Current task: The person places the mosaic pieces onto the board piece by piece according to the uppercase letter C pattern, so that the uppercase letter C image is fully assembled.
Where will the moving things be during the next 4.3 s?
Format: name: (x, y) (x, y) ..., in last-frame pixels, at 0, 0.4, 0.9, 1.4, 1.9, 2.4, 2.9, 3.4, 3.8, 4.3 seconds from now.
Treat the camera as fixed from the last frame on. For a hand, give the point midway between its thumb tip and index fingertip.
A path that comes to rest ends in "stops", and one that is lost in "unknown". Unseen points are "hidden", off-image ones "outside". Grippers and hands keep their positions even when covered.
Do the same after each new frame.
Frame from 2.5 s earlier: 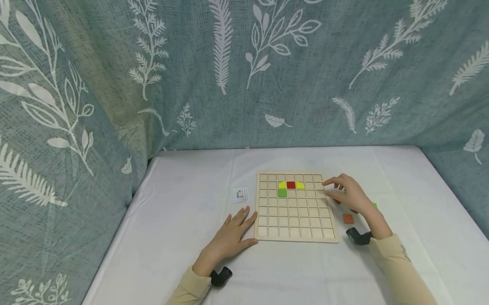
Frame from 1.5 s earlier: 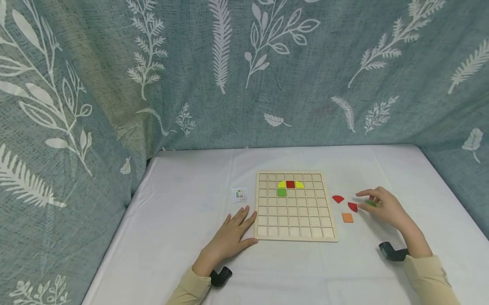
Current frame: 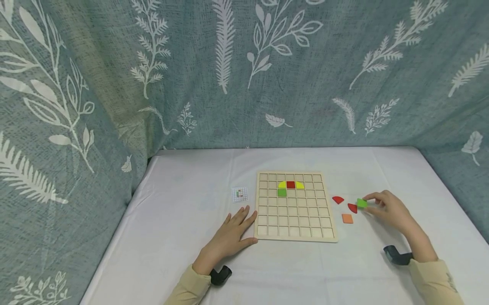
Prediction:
green square tile: (362, 203) (352, 203) (338, 201) (322, 201) (306, 200) (293, 201) (285, 201) stops
right hand: (351, 204) (342, 203) (328, 201) (312, 200) (296, 200) (283, 201) (276, 200) stops

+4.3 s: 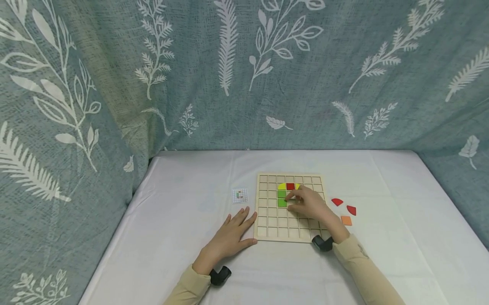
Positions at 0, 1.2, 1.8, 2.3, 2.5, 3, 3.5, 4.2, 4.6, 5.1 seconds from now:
red quarter-circle tile: (337, 202) hidden (337, 201) (338, 201) (339, 201) (334, 198) (324, 199) (307, 205) (298, 207) (288, 209)
right hand: (276, 203) (307, 201) (322, 200) (328, 200) (330, 199) (325, 196) (315, 197) (298, 203) (289, 205) (278, 206)

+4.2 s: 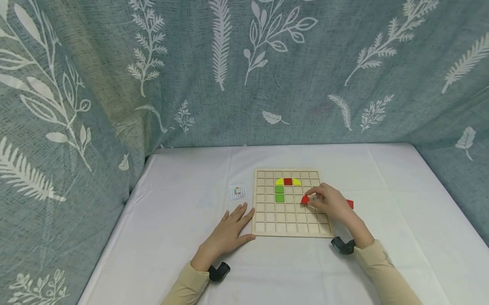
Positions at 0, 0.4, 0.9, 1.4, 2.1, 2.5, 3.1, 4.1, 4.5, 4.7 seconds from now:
red quarter-circle tile: (305, 199) (296, 202) (285, 204) (281, 209) stops
right hand: (295, 198) (287, 200) (276, 201) (271, 205) (271, 207) (272, 205) (277, 203) (304, 206) (316, 208) (321, 209)

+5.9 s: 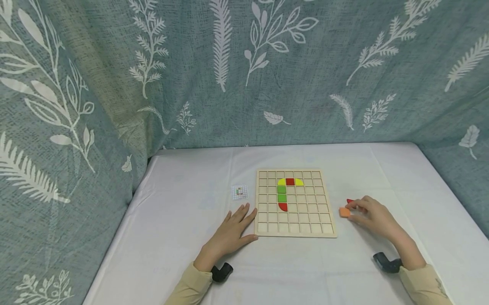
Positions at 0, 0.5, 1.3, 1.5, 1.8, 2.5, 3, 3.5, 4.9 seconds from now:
orange square tile: (345, 212) (335, 207) (314, 202) (307, 201) (300, 202) (292, 206) stops
right hand: (335, 210) (325, 206) (304, 202) (298, 202) (291, 203) (284, 206) (285, 207) (289, 207) (329, 203)

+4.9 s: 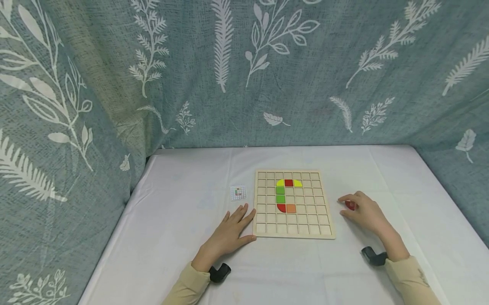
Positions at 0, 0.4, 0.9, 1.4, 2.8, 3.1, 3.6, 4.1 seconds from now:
red quarter-circle tile: (350, 205) (349, 205) (349, 205) (348, 204) (313, 205) (308, 207) (302, 209) (302, 208)
right hand: (327, 205) (335, 204) (338, 205) (339, 204) (303, 203) (297, 206) (292, 206) (292, 206)

